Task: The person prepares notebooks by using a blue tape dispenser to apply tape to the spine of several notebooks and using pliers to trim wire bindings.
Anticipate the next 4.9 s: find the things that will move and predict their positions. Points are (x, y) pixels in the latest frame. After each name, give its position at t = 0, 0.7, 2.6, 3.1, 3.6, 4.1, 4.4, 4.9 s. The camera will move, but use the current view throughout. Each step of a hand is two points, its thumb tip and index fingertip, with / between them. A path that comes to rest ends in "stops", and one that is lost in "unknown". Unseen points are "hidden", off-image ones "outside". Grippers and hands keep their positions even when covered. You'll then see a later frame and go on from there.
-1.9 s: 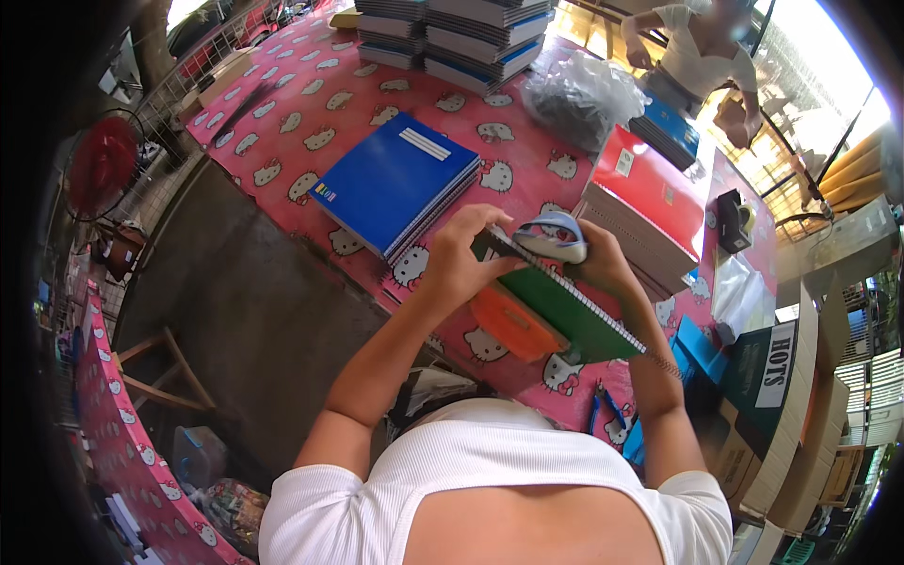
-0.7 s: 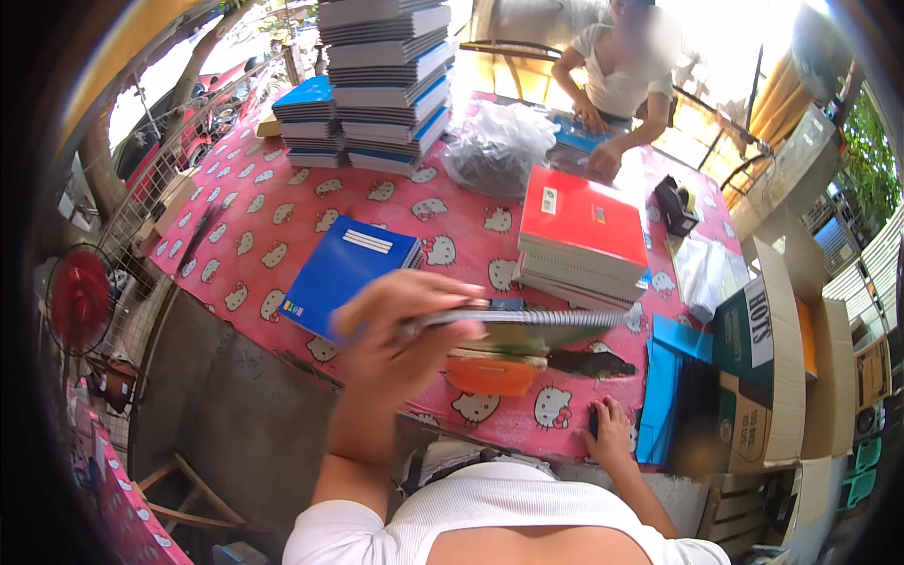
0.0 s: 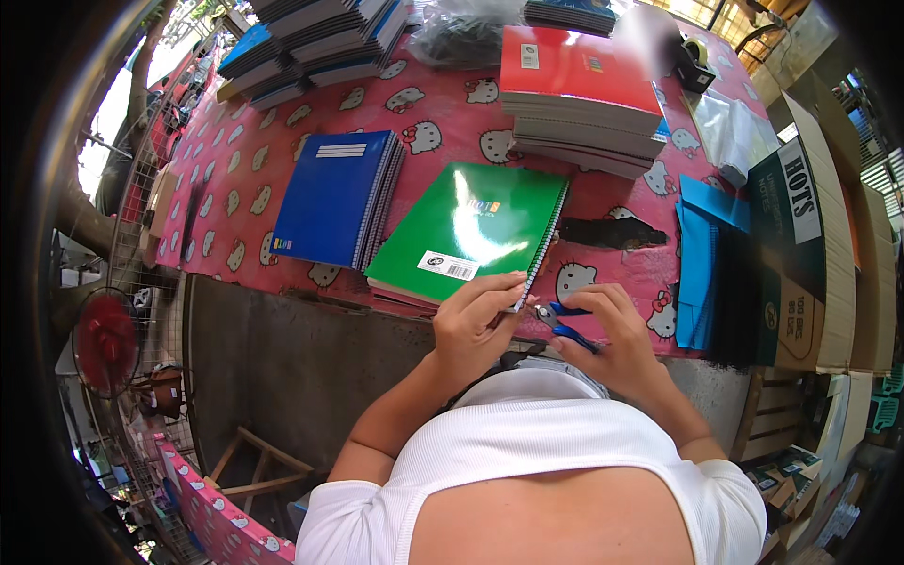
green spiral notebook: (473, 236) (330, 160) (320, 201) stops
red notebook: (576, 71) (576, 71) (576, 71) (580, 64) (532, 77) (548, 207) (508, 215) (451, 217)
blue-handled pliers: (565, 322) (625, 291) (634, 308) stops
left hand: (520, 299)/(518, 288) (224, 216)/(224, 228) (303, 191)/(311, 173) (533, 265)/(541, 218) (501, 188)/(467, 151) (449, 223)/(433, 218) (436, 222)/(382, 181) (572, 251)/(574, 224)
right hand: (558, 335)/(571, 297) (624, 293)/(634, 277) (527, 115)/(515, 88) (517, 104)/(509, 94) (519, 135)/(502, 115) (589, 216)/(589, 199) (565, 240)/(561, 230) (688, 227)/(707, 225)

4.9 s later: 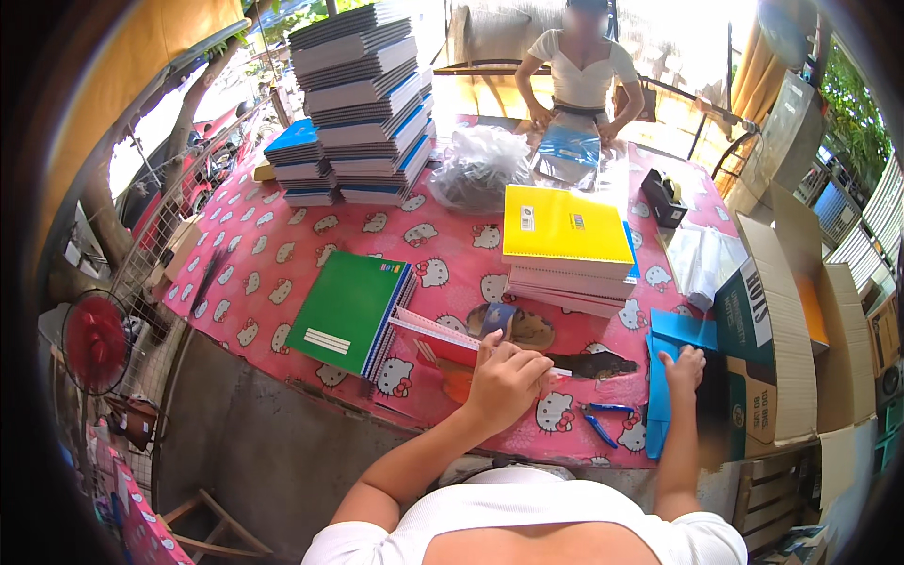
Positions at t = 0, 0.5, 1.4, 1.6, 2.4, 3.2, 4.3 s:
black wire spiral coil: hidden (641, 366) (618, 365) (619, 366) (618, 380) (616, 374) (613, 369)
right hand: (659, 355)/(677, 351) (636, 359)/(635, 348) (571, 367)/(572, 358) (572, 367)/(572, 358) (566, 381)/(569, 365) (571, 368)/(574, 362) (561, 367)/(570, 361)

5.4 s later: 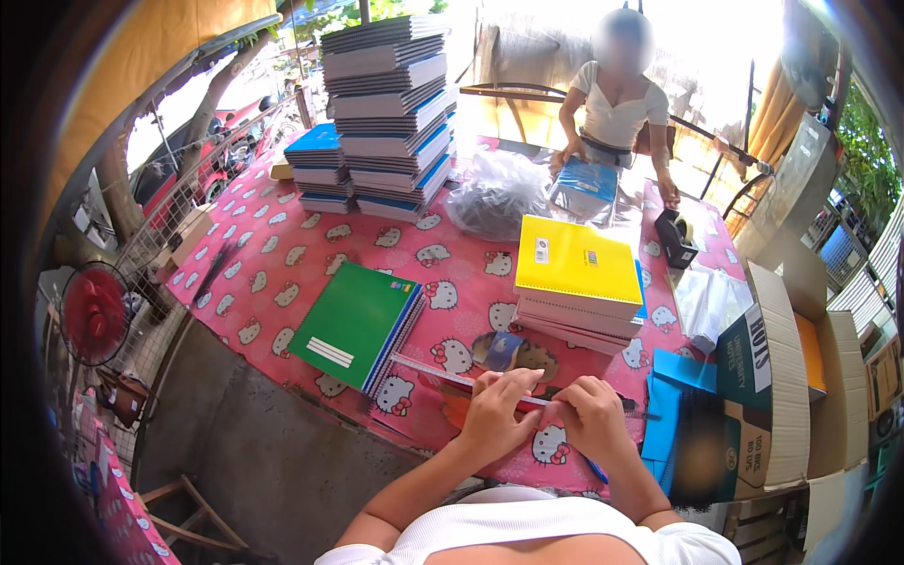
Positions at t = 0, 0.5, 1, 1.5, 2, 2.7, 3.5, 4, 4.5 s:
red notebook: (466, 386) (460, 378) (469, 381) (476, 381) (481, 384) (507, 385) (482, 388) (491, 384) (493, 381)
blue-strapped sandal: (514, 355) (514, 355) (513, 343) (614, 356) (599, 362) (507, 342) (483, 328) (516, 343) (501, 344)
blue-handled pliers: (596, 470) (596, 470) (596, 470) (596, 470) (596, 470) (596, 470) (596, 470) (596, 470) (586, 453)
black wire spiral coil: (607, 411) (601, 407) (596, 406) (599, 407) (580, 401) (534, 379) (514, 390) (510, 376) (496, 363)
left hand: (539, 412)/(541, 372) (525, 402)/(522, 387) (530, 401)/(524, 374) (534, 401)/(523, 388) (525, 395)/(515, 359) (473, 372)/(456, 349) (426, 356)/(404, 326) (415, 344)/(415, 330) (428, 336)/(424, 329)
right hand: (550, 408)/(561, 399) (556, 444)/(561, 433) (525, 380)/(534, 357) (591, 390)/(582, 361) (566, 389)/(559, 361) (528, 366)/(512, 338) (482, 357)/(466, 325) (523, 375)/(534, 352) (574, 460)/(596, 436)

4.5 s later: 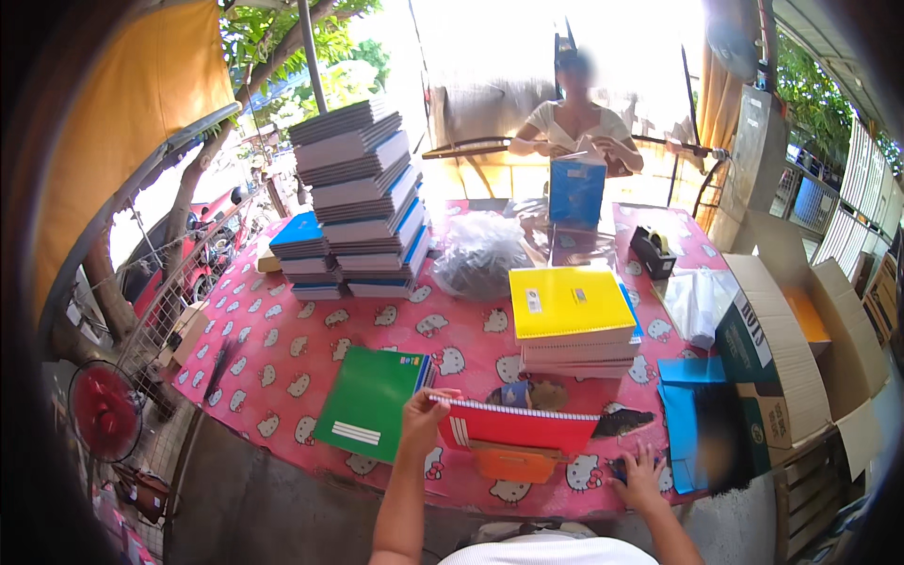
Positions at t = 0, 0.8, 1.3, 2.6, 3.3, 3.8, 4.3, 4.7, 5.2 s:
red notebook: (517, 428) (491, 438) (493, 441) (363, 409) (375, 401) stops
blue-handled pliers: (619, 470) (587, 471) (575, 473) hidden hidden (635, 469) stops
black wire spiral coil: (517, 411) (549, 434) (549, 434) (404, 420) (413, 409) stops
left hand: (448, 400)/(444, 395) (546, 471)/(527, 461) (539, 472)/(536, 466) (305, 433)/(311, 427) (302, 418)/(303, 424) (456, 390)/(449, 376) (549, 435)/(543, 429) stops
right hand: (609, 482)/(625, 455) (585, 487)/(587, 457) (575, 495)/(573, 469) (413, 373)/(425, 345) (443, 362)/(444, 343) (542, 328)/(537, 324) (528, 336)/(514, 331) stops

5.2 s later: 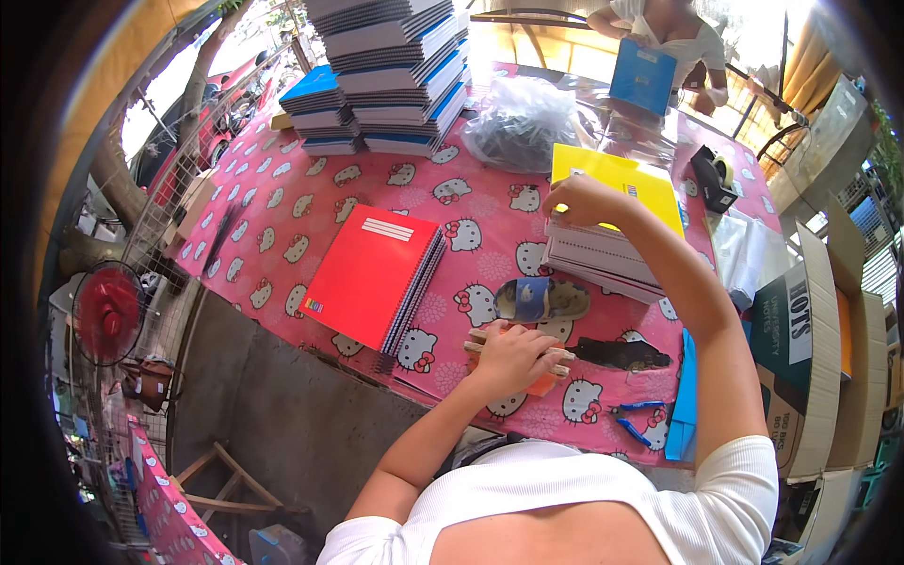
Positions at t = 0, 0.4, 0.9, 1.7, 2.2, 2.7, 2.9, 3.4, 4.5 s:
yellow notebook: (619, 186) (619, 186) (619, 186) (619, 186) (611, 195) (623, 155) (613, 179) (542, 319) (502, 333)
left hand: (558, 357)/(551, 343) (551, 355)/(550, 339) (538, 238)/(525, 225) (553, 216)/(546, 213) (550, 213)/(515, 192) (577, 135)/(564, 127) (572, 152)/(556, 135) (463, 305)/(454, 278) (591, 358)/(593, 353)
right hand: (559, 225)/(546, 216) (562, 221)/(545, 210) (561, 217)/(540, 217) (564, 222)/(548, 212) (587, 179)/(570, 156) (688, 186)/(722, 152) (660, 211)/(672, 190) (588, 361)/(594, 350) (714, 363)/(720, 367)

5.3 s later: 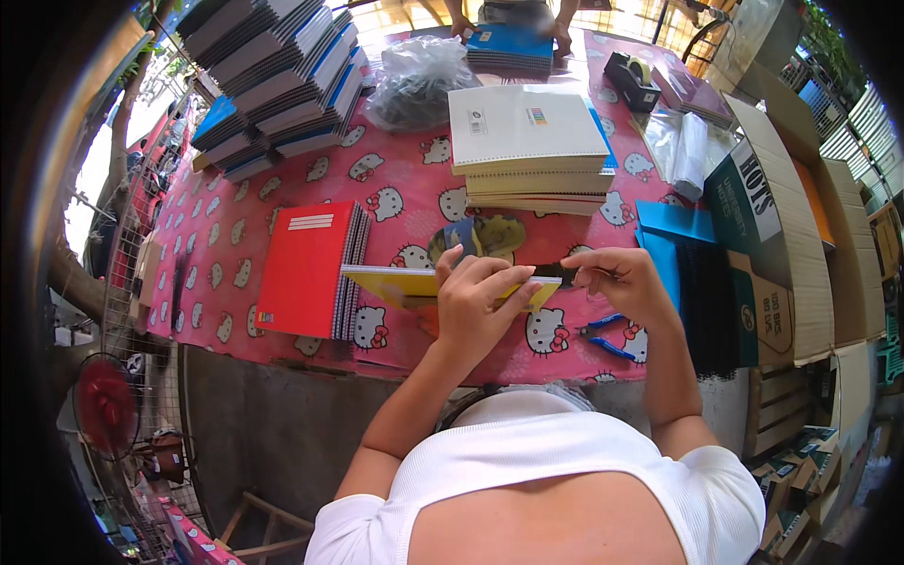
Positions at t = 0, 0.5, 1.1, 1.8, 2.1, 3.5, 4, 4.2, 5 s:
black wire spiral coil: (607, 274) (601, 273) (601, 275) (599, 280) (598, 278) (597, 309) (598, 284) (596, 280) (609, 272)
left hand: (535, 286)/(525, 274) (539, 297)/(523, 285) (542, 295)/(527, 285) (543, 298)/(529, 285) (543, 294)/(527, 288) (543, 319)/(532, 307) (529, 293)/(519, 282) (529, 290)/(520, 279) (530, 290)/(519, 266)
right hand: (580, 281)/(567, 262) (571, 290)/(565, 273) (560, 277)/(552, 263) (564, 297)/(560, 283) (561, 290)/(558, 276) (578, 318)/(568, 306) (566, 288)/(561, 269) (562, 281)/(559, 265) (558, 300)/(564, 292)

